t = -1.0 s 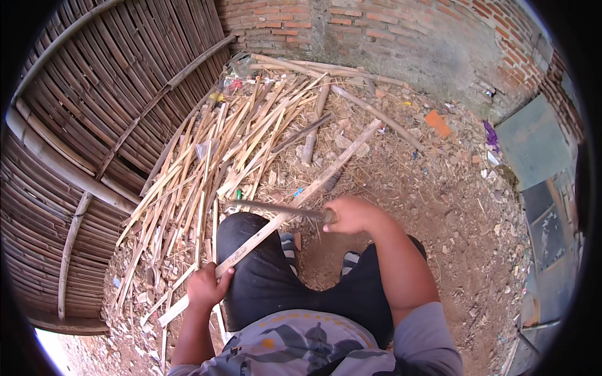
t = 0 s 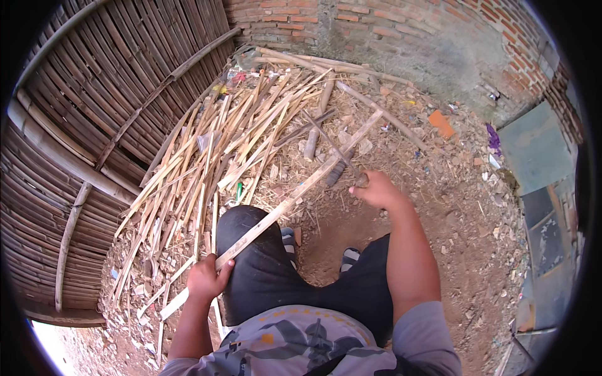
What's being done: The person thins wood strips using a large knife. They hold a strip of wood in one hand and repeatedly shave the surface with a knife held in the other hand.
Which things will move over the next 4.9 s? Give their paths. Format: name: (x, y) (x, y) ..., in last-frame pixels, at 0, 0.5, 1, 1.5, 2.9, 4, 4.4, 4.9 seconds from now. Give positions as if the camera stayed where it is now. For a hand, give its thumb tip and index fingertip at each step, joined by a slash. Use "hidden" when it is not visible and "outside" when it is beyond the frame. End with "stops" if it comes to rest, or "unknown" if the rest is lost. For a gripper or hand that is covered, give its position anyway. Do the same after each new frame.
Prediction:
large knife: (339, 153) (332, 152) (307, 183) (287, 203) (314, 166) (293, 201) (325, 161) (323, 164)
right hand: (350, 192)/(359, 181) (350, 194)/(355, 183) (340, 210)/(347, 199) (332, 223)/(335, 206) (341, 199)/(347, 186) (332, 223)/(333, 203) (348, 203)/(355, 189) (348, 203)/(355, 191)

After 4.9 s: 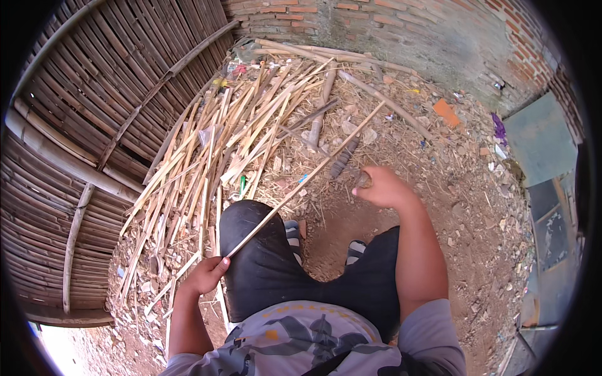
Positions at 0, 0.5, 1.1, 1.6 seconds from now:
large knife: (327, 155) (311, 176) (315, 161) (338, 154)
right hand: (354, 195)/(361, 183) (342, 208)/(344, 195) (341, 198)/(345, 182) (346, 188)/(351, 175)

